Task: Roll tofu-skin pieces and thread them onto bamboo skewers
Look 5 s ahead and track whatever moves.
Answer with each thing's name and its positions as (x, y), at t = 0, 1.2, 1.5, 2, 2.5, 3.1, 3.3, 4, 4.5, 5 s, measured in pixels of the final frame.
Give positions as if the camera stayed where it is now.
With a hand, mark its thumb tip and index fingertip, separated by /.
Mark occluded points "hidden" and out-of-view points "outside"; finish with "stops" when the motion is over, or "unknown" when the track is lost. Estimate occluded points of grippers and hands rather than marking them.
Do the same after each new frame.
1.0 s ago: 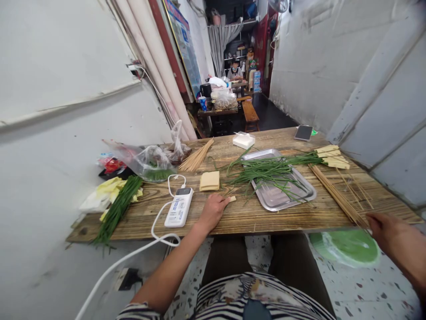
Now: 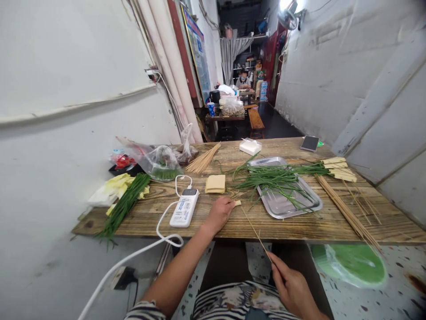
tofu-skin roll filled with chives: (236, 204) (236, 203) (236, 203) (236, 203) (236, 203) (236, 203) (237, 202) (243, 210) (289, 198) (284, 197)
bamboo skewer: (256, 235) (250, 236) (250, 234) (249, 232) (247, 231) (245, 225) (243, 224) (250, 228) (309, 220) (309, 218)
left hand: (235, 205)/(238, 206) (236, 204)/(237, 208) (235, 204)/(237, 207) (236, 204)/(237, 207) (236, 203)/(236, 208) (236, 203)/(236, 208) (236, 203)/(237, 208) (241, 214)/(245, 210) (289, 200)/(284, 202) (223, 185)/(225, 182)
right hand: (275, 268)/(266, 253) (259, 256)/(253, 241) (258, 248)/(253, 240) (256, 247)/(250, 234) (255, 247)/(247, 232) (252, 239)/(245, 227) (250, 236)/(242, 224) (257, 241)/(250, 226) (312, 227)/(303, 215) (248, 192)/(245, 190)

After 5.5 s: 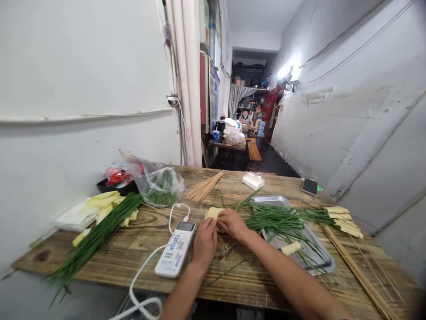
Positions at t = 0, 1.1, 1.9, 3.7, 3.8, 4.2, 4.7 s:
square tofu-skin sheet: (214, 213) (216, 215) hidden hidden hidden (236, 263) (239, 266)
left hand: (213, 227)/(219, 220) (210, 227)/(214, 219) (209, 229)/(211, 214) unknown

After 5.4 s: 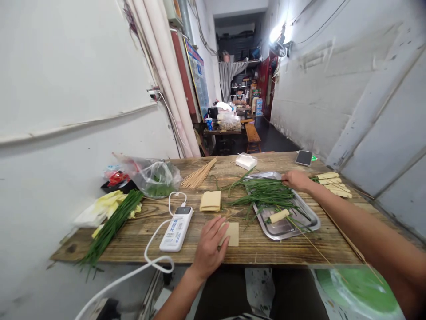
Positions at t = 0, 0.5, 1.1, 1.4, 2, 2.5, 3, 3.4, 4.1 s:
small bunch of green chives: hidden hidden (271, 184) (272, 182) (264, 185) (258, 187) (257, 192) (254, 195) (243, 232)
left hand: (225, 238)/(230, 224) (276, 194)/(276, 189) (269, 184)/(271, 191) (272, 184)/(273, 191) (269, 186)/(267, 191) (265, 187)/(261, 191) (263, 187)/(261, 192) (263, 181)/(263, 186) (259, 217)/(257, 224)
right hand: (284, 181)/(285, 184) (281, 185)/(281, 187) (292, 185)/(289, 181) (278, 177)/(277, 179) (287, 179)/(286, 183) (274, 175)/(278, 178) (270, 197)/(268, 199) (266, 180)/(265, 187) (255, 203)/(264, 214)

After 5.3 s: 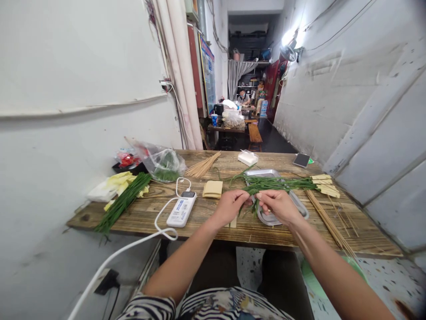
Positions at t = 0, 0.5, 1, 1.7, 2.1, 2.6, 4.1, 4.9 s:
square tofu-skin sheet: (232, 222) (232, 222) (232, 222) (232, 222) (232, 222) (232, 222) (227, 214) (227, 214)
small bunch of green chives: (252, 198) (253, 195) (245, 209) (239, 205) (238, 206) (233, 206) (227, 221) (227, 221)
left hand: (251, 194)/(251, 204) (250, 196)/(248, 208) (247, 211)/(237, 218) (236, 204)/(239, 213) (236, 202)/(242, 208) (233, 201)/(230, 212) (222, 229)/(226, 222) (224, 228)/(226, 223)
right hand: (256, 195)/(259, 202) (256, 195)/(254, 189) (252, 210)/(252, 215) (246, 208)/(245, 216) (235, 210)/(233, 219) (233, 211)/(231, 209) (233, 230)/(231, 230) (233, 226)/(231, 228)

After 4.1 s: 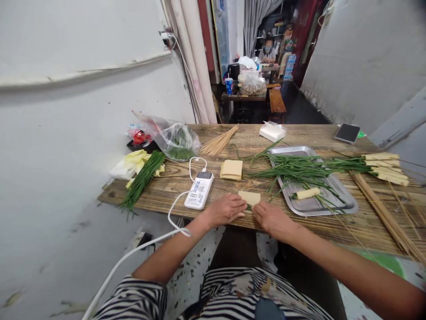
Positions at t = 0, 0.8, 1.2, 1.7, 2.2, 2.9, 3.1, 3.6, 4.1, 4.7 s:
left hand: (244, 215)/(248, 208) (247, 215)/(249, 209) (245, 208)/(247, 209) (247, 209)/(248, 208) (244, 213)/(250, 210) (247, 212)/(251, 211) (246, 210)/(252, 208) (249, 210)/(250, 215) (250, 208)/(251, 214) (246, 210)/(249, 206)
right hand: (256, 217)/(254, 216) (257, 213)/(253, 214) (254, 212)/(255, 214) (254, 207)/(255, 214) (255, 206)/(254, 211) (256, 207)/(253, 211) (256, 207)/(254, 212) (256, 208)/(254, 212) (253, 212)/(250, 212) (250, 209)/(253, 214)

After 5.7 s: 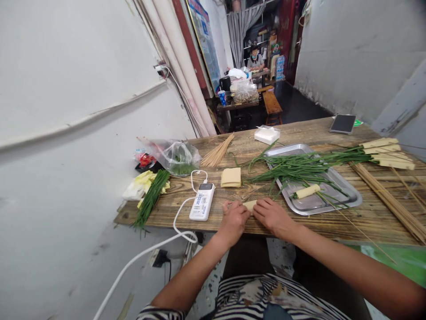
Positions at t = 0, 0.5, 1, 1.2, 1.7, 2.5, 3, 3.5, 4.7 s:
left hand: (249, 215)/(251, 218) (248, 215)/(251, 213) (247, 212)/(249, 216) (247, 213)/(250, 211) (250, 213)/(250, 213) (249, 210)/(251, 214) (248, 214)/(250, 212) (248, 207)/(249, 215) (250, 213)/(249, 203)
right hand: (255, 216)/(253, 216) (253, 213)/(258, 218) (253, 213)/(254, 214) (251, 211)/(254, 214) (251, 212)/(258, 215) (253, 214)/(252, 212) (248, 209)/(258, 215) (252, 212)/(251, 213) (256, 213)/(248, 204)

